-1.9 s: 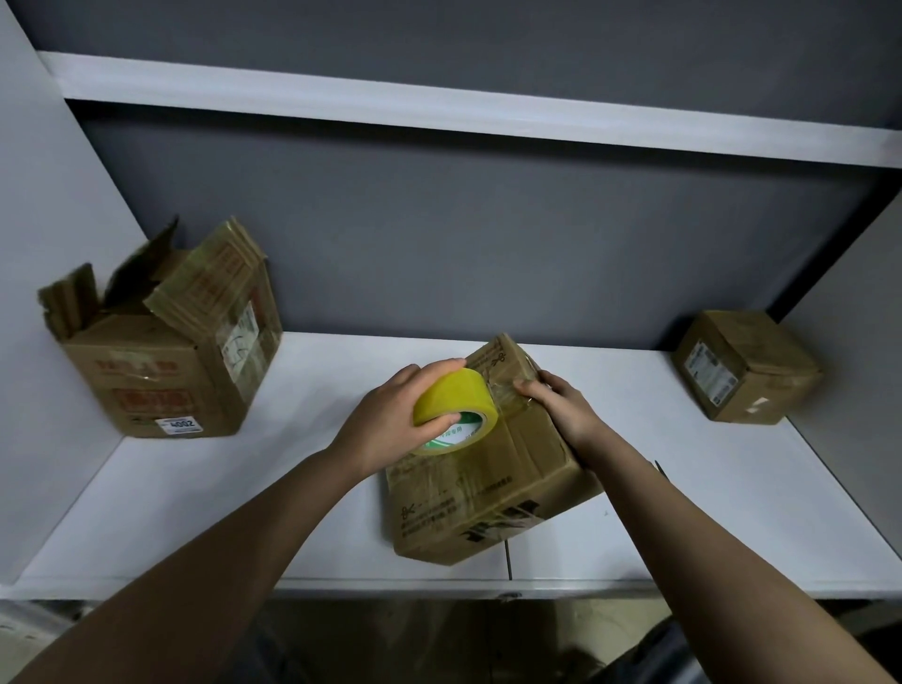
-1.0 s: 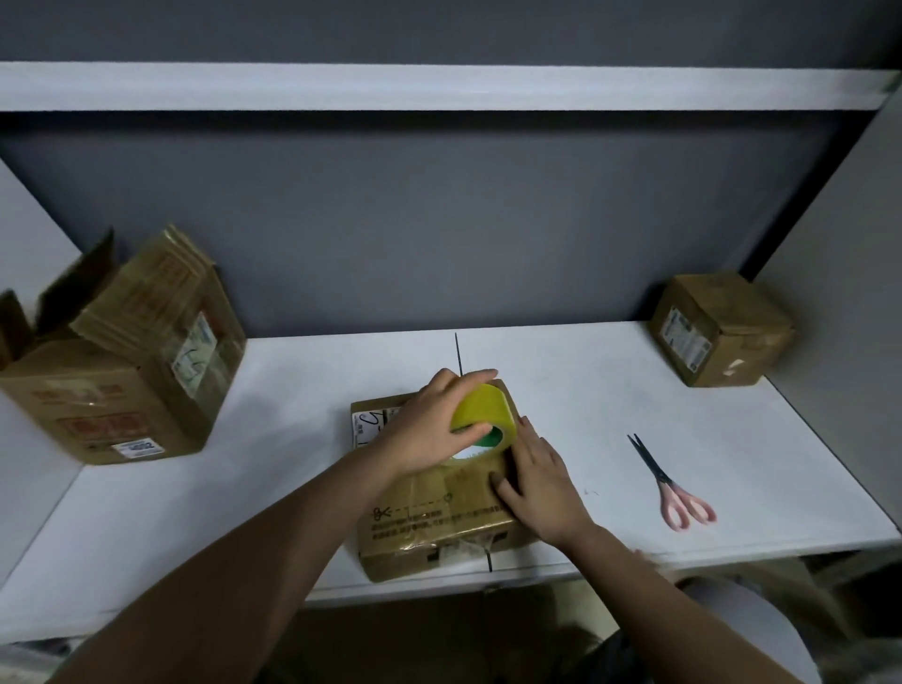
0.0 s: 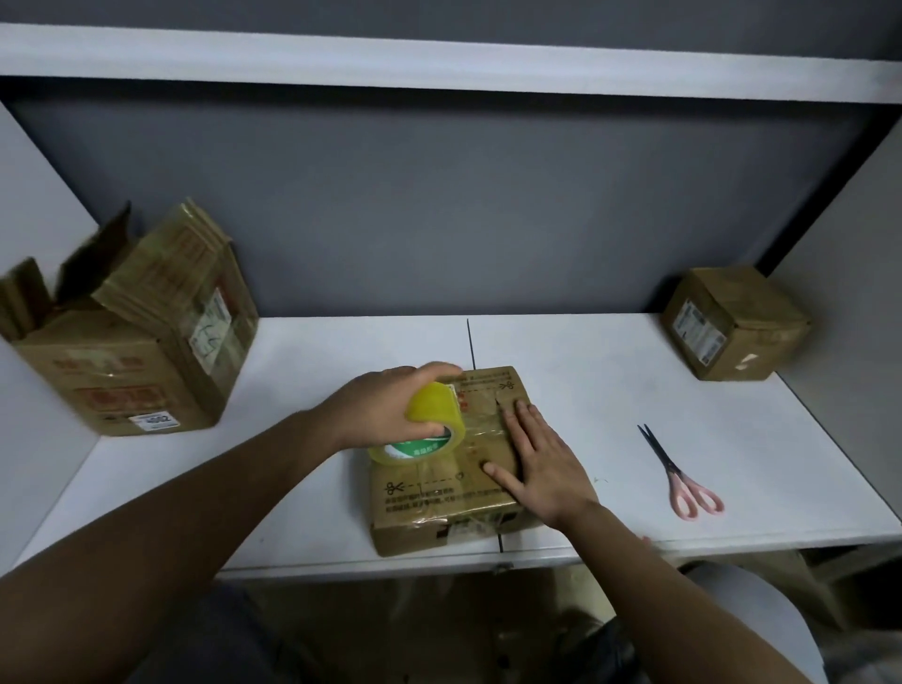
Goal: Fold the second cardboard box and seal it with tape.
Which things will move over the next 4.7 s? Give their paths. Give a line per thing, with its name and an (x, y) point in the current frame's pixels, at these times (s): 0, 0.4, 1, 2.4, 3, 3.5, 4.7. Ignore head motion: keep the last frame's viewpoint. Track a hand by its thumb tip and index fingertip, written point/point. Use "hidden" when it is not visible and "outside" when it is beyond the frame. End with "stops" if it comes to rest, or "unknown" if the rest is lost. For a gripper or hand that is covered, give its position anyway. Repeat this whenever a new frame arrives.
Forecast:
closed cardboard box with handwritten label: (454, 465) (454, 465) (454, 465) (474, 414) stops
yellowish packing tape roll: (420, 427) (427, 420) (421, 424) (402, 487) (376, 496) (386, 493) (400, 517)
left hand: (447, 426)/(457, 368) (427, 421)/(420, 373) (430, 421)/(439, 378) (427, 453)/(425, 422) (401, 489)/(392, 454) (405, 492)/(397, 455) (423, 469)/(406, 442)
right hand: (486, 458)/(508, 401) (463, 458)/(489, 405) (430, 473)/(471, 408) (451, 449)/(449, 400) (445, 455)/(443, 406) (420, 433)/(439, 391) (687, 486)/(686, 476)

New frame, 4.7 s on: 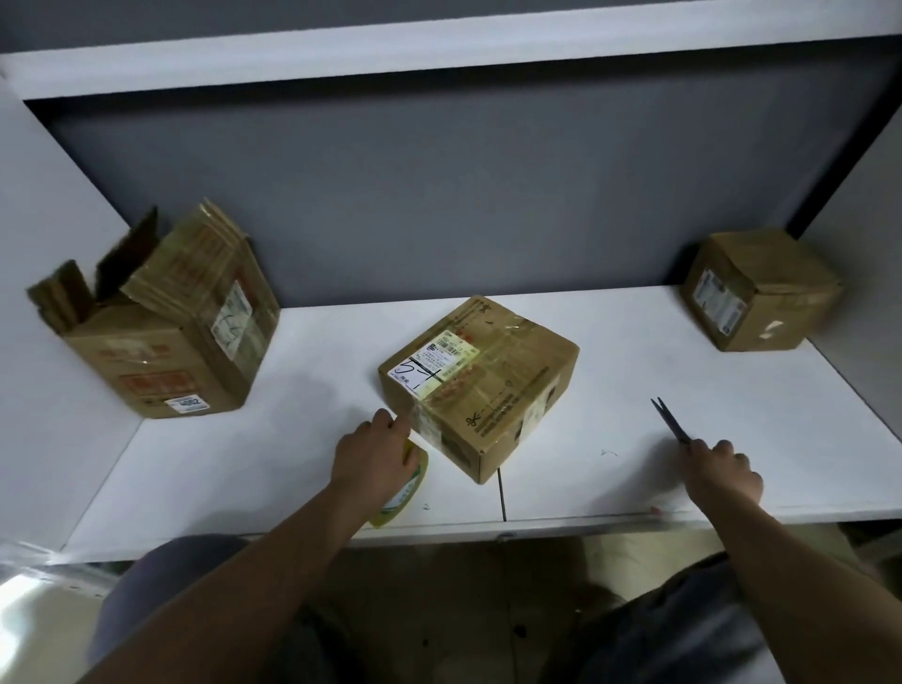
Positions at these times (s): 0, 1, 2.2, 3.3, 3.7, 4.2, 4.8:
yellowish packing tape roll: (400, 485) (396, 481) (387, 478) (412, 438) (574, 438) (587, 446) (583, 459)
pink-handled scissors: (685, 441) (557, 495) (427, 451) (581, 452) (649, 444) (661, 447) (658, 457)
left hand: (421, 440)/(406, 416) (405, 461)/(392, 431) (387, 472)/(377, 438) (414, 449)/(410, 407) (569, 466)/(590, 432) (582, 503)/(618, 479) (418, 427)/(411, 393)
right hand: (695, 456)/(696, 447) (582, 530)/(578, 520) (419, 464)/(452, 471) (592, 477)/(581, 463) (653, 456)/(670, 448) (669, 457)/(675, 458) (469, 410)/(469, 377)

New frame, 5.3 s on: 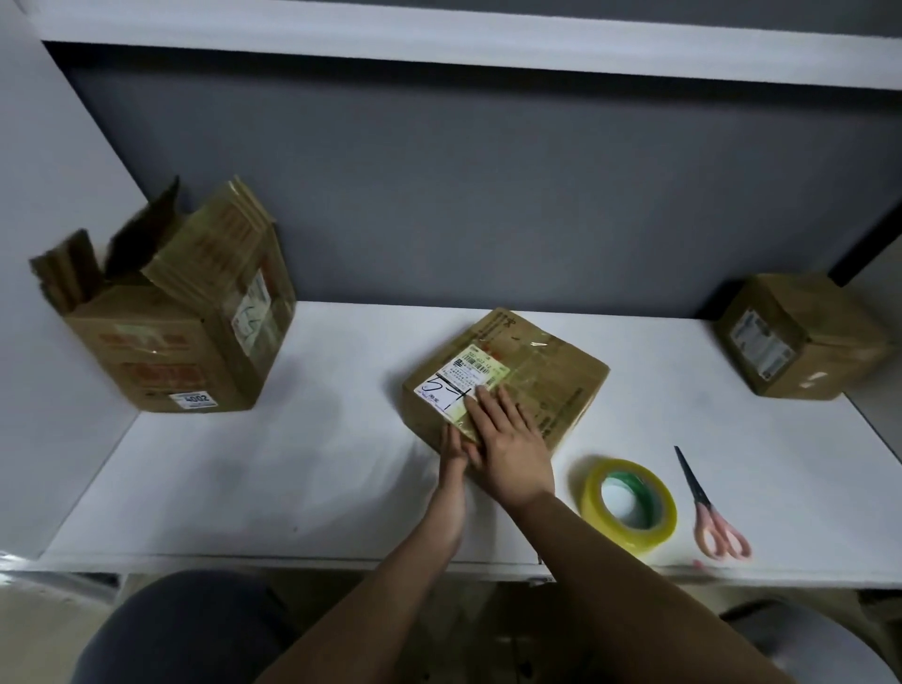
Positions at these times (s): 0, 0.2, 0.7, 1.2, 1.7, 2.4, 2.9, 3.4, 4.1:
closed cardboard box with handwritten label: (505, 394) (502, 394) (480, 413) (478, 431) (470, 430) (472, 457) stops
yellowish packing tape roll: (627, 503) (627, 503) (627, 503) (627, 503) (627, 503) (626, 506) (660, 492) (611, 443) (454, 417)
pink-handled scissors: (705, 508) (705, 508) (705, 508) (705, 508) (705, 508) (696, 482) (707, 507) stops
left hand: (462, 437)/(468, 419) (452, 434)/(468, 420) (426, 417)/(388, 409) (495, 474)/(494, 429) (497, 489)/(484, 428) (632, 532)/(639, 478) (675, 521)/(671, 498) (629, 495)/(634, 462) (498, 393)/(474, 409)
right hand: (462, 437)/(469, 394) (464, 444)/(468, 395) (467, 477)/(453, 423) (518, 468)/(529, 446) (536, 434)/(520, 447) (721, 491)/(700, 480) (708, 508)/(739, 462) (679, 442)/(681, 428) (597, 346)/(605, 368)

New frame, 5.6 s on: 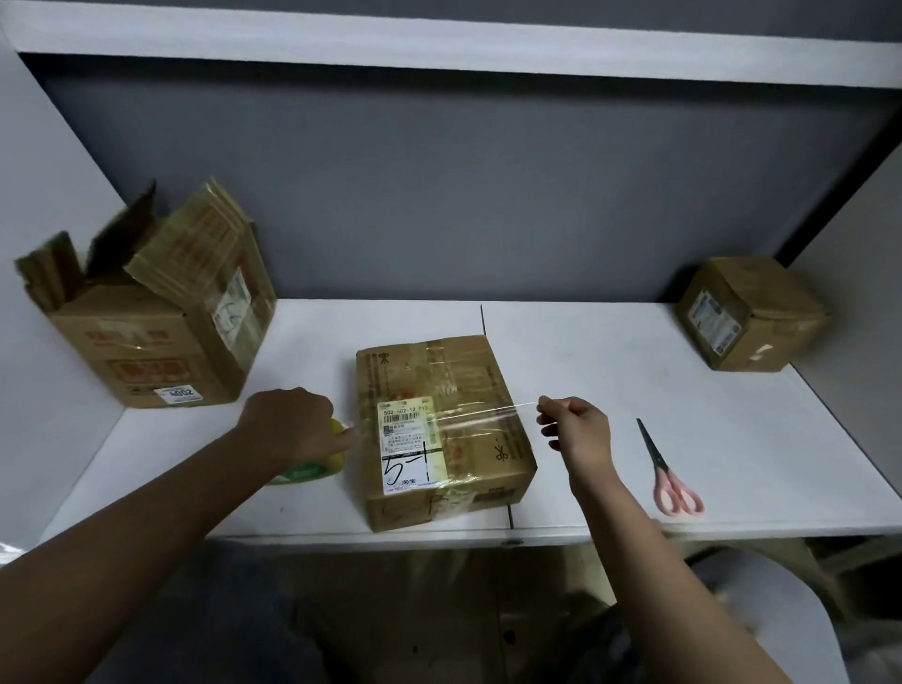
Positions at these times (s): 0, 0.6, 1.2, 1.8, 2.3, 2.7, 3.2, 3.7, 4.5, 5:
closed cardboard box with handwritten label: (443, 429) (443, 429) (442, 426) (464, 420) (457, 419) (455, 418) (455, 419) (461, 410) (486, 401) (525, 384)
yellowish packing tape roll: (310, 454) (315, 460) (321, 482) (369, 502) (355, 492) (354, 500) (367, 510) (378, 491) (473, 362) (475, 375)
left hand: (365, 424)/(317, 431) (368, 433)/(323, 438) (376, 437)/(344, 453) (415, 439)/(388, 471) (386, 443)/(361, 466) (386, 440)/(361, 468) (392, 471)/(371, 483) (390, 479)/(364, 456) (498, 342)/(493, 291) (511, 349)/(512, 321)
right hand: (542, 401)/(542, 416) (531, 418)/(530, 432) (512, 433)/(511, 457) (428, 477)/(451, 410) (419, 498)/(417, 425) (419, 500)/(420, 421) (397, 442)/(422, 400) (412, 424)/(431, 388) (515, 393)/(502, 337) (538, 392)/(567, 330)

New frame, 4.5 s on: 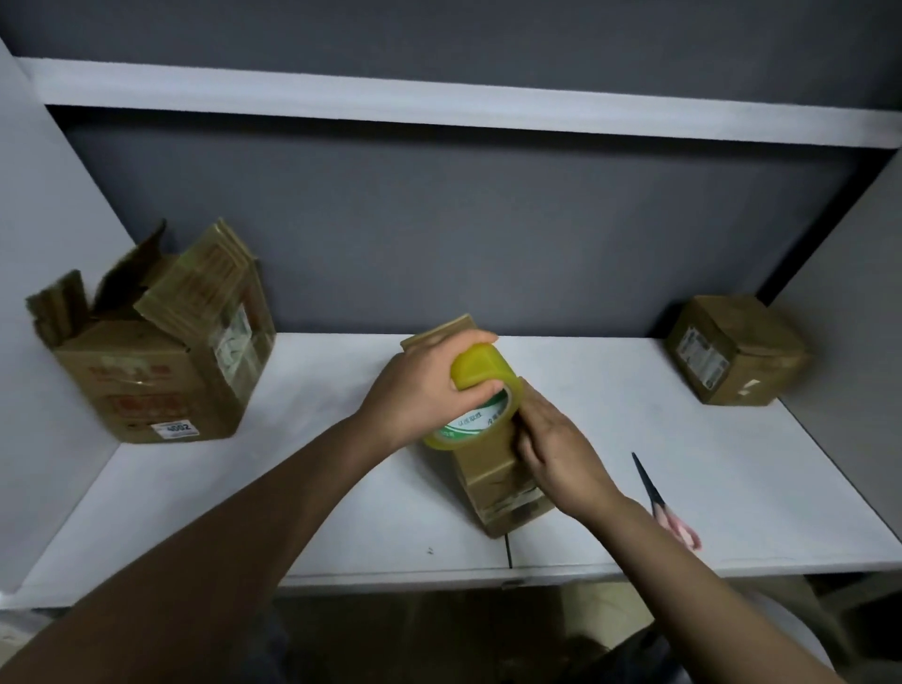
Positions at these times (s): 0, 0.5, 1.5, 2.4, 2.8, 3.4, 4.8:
closed cardboard box with handwritten label: (486, 437) (524, 421) (500, 412) (477, 444) (485, 457) (482, 450) (480, 446)
yellowish packing tape roll: (474, 399) (479, 411) (453, 465) (485, 432) (521, 441) (410, 472) (374, 520)
left hand: (499, 381)/(494, 332) (511, 387)/(512, 360) (460, 465)/(473, 420) (493, 423)/(499, 382) (531, 441)/(531, 387) (434, 463)/(453, 415) (400, 517)/(413, 479)
right hand: (515, 429)/(502, 374) (537, 428)/(563, 367) (484, 403)/(518, 359) (534, 420)/(543, 413) (519, 483)/(538, 436) (507, 498)/(529, 432) (452, 453)/(487, 416)

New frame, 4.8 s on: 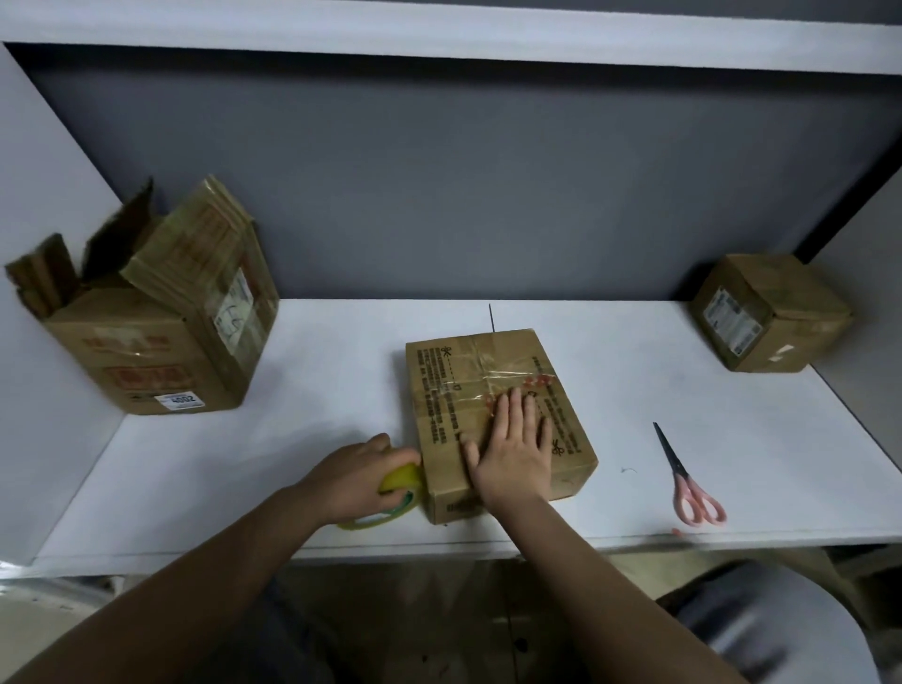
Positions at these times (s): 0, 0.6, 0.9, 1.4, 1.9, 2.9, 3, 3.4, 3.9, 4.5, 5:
closed cardboard box with handwritten label: (496, 420) (497, 422) (497, 407) (511, 411) (555, 418) (607, 409) (610, 409) (606, 389) (590, 379) (527, 400) (511, 426)
yellowish packing tape roll: (386, 495) (389, 493) (396, 451) (435, 404) (539, 385) (648, 364) (624, 368) (499, 408) (537, 425) (510, 393) (563, 419)
left hand: (413, 492)/(426, 453) (406, 490)/(425, 447) (411, 453)/(429, 396) (469, 410)/(472, 353) (584, 381)/(585, 333) (667, 349)/(683, 299) (652, 348)/(673, 303) (523, 405)/(552, 371) (552, 429)/(570, 389) (515, 395)/(511, 326) (578, 409)/(590, 365)
right hand: (467, 427)/(503, 387) (425, 490)/(461, 414) (439, 452)/(482, 385) (511, 427)/(541, 384) (569, 446)/(601, 377) (615, 432)/(647, 372) (616, 432)/(646, 367) (617, 424)/(645, 359) (573, 374)/(621, 337) (564, 366)/(573, 358) (590, 428)/(575, 407)

